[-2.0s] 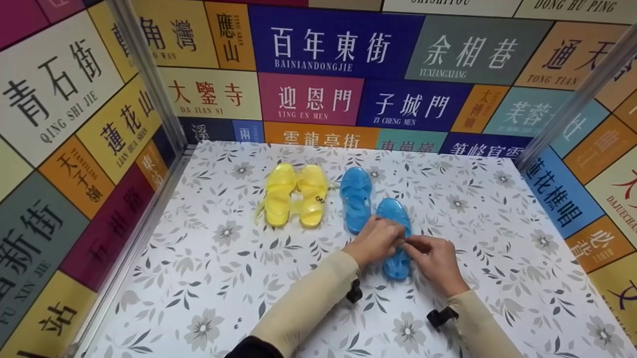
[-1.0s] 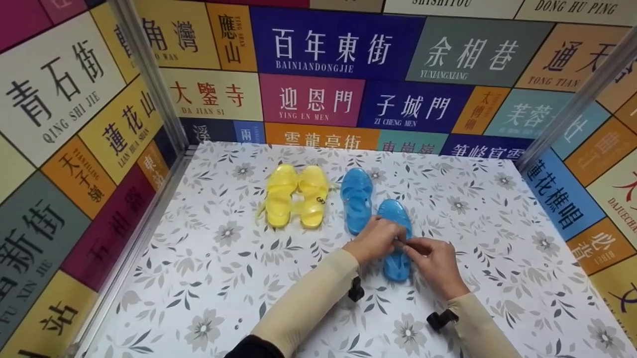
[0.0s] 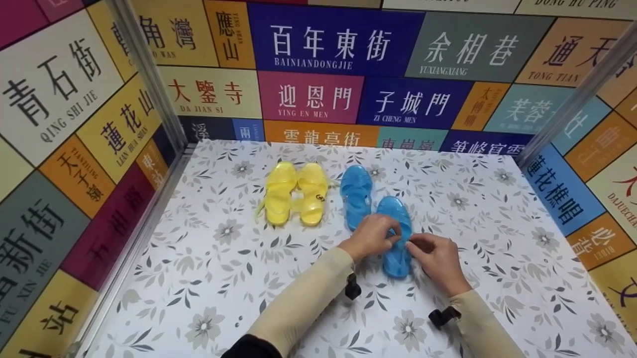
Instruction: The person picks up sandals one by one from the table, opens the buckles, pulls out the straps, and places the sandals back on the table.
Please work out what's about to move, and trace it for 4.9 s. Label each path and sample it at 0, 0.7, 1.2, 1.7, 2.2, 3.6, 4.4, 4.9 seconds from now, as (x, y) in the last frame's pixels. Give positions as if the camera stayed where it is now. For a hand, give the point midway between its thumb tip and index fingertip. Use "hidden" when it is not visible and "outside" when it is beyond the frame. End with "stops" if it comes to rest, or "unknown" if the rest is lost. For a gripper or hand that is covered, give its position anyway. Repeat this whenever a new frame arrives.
blue plastic sandal: (395, 237) (396, 237) (394, 237) (394, 234) (394, 228) (393, 204) stops
left hand: (405, 231) (403, 226) (395, 250) (396, 246) (395, 239) (392, 220) stops
right hand: (413, 236) (412, 239) (409, 251) (402, 253) (407, 246) (409, 219) (407, 216) (406, 214)

